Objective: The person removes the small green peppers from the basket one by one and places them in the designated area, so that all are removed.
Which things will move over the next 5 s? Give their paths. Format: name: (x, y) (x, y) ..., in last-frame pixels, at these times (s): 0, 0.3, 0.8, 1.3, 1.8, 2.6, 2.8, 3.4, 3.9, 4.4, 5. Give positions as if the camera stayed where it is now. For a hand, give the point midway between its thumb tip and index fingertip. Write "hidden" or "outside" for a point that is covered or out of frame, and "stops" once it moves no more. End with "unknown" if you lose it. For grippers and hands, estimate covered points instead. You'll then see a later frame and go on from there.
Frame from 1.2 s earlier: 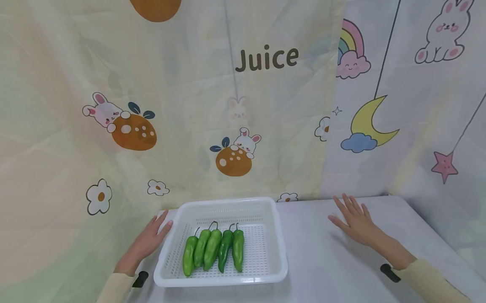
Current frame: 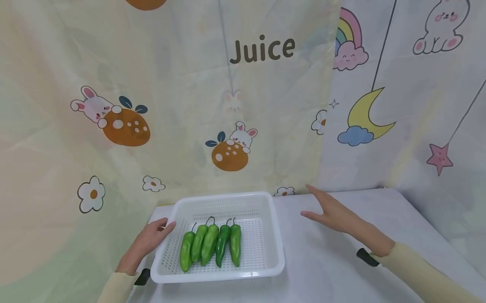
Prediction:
green pepper: (235, 244) (235, 244) (235, 244) (235, 244) (235, 244) (235, 244) (235, 244) (235, 245) (236, 244) (238, 239) (239, 232)
right hand: (307, 200) (295, 199) (267, 200) (243, 207) (229, 210) (235, 236) (235, 237) (233, 239) (234, 239) (237, 233) (236, 224)

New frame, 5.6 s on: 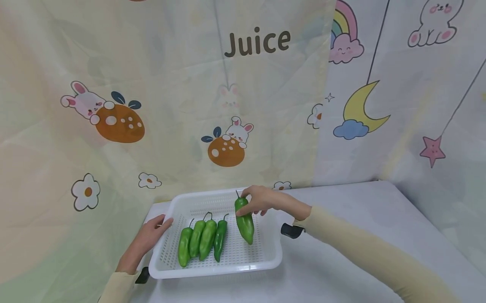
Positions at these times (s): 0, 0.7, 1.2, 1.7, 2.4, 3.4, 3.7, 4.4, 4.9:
green pepper: (245, 221) (266, 212) (284, 212) (294, 214) (297, 220) (296, 225) stops
right hand: (241, 209) (262, 201) (280, 201) (291, 204) (296, 212) (294, 218) (294, 218) (296, 215) (297, 210)

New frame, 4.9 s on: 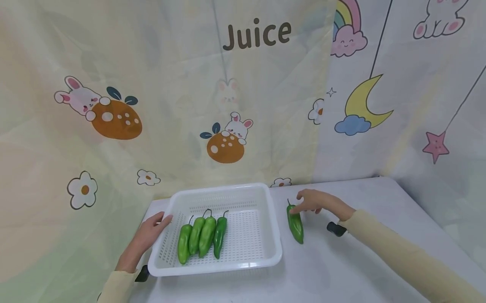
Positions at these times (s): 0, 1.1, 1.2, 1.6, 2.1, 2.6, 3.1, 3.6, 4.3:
right hand: (298, 208) (291, 199) (289, 198) (279, 192) (265, 188) (249, 189) (234, 190) (229, 195) (221, 216)

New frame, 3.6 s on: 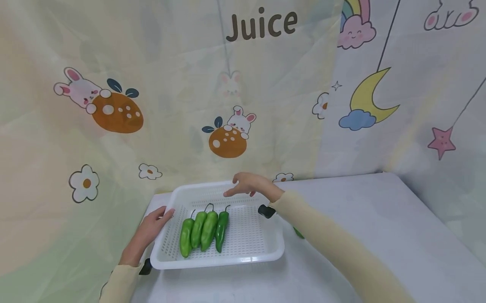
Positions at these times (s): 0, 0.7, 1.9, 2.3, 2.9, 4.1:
right hand: (231, 190) (223, 211) (222, 220) (223, 221) (223, 221) (222, 213)

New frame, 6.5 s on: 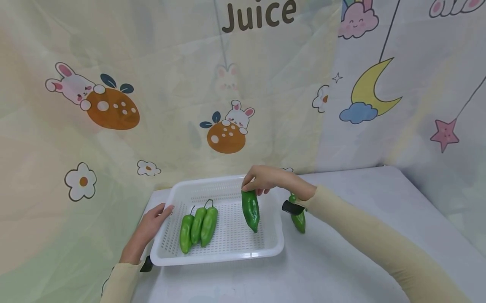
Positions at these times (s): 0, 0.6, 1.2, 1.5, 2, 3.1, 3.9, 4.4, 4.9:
dark green pepper: (251, 210) (262, 206) (275, 205) (282, 204) (293, 206) (309, 207) (310, 212) stops
right hand: (244, 192) (255, 187) (269, 186) (275, 185) (286, 188) (305, 191) (304, 197) stops

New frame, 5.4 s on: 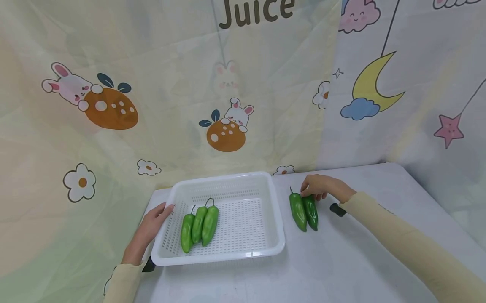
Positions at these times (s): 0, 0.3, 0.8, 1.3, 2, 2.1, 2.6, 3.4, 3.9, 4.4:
right hand: (304, 197) (304, 196) (305, 195) (304, 191) (299, 188) (298, 188) (293, 187) (279, 187) (272, 187) (259, 188)

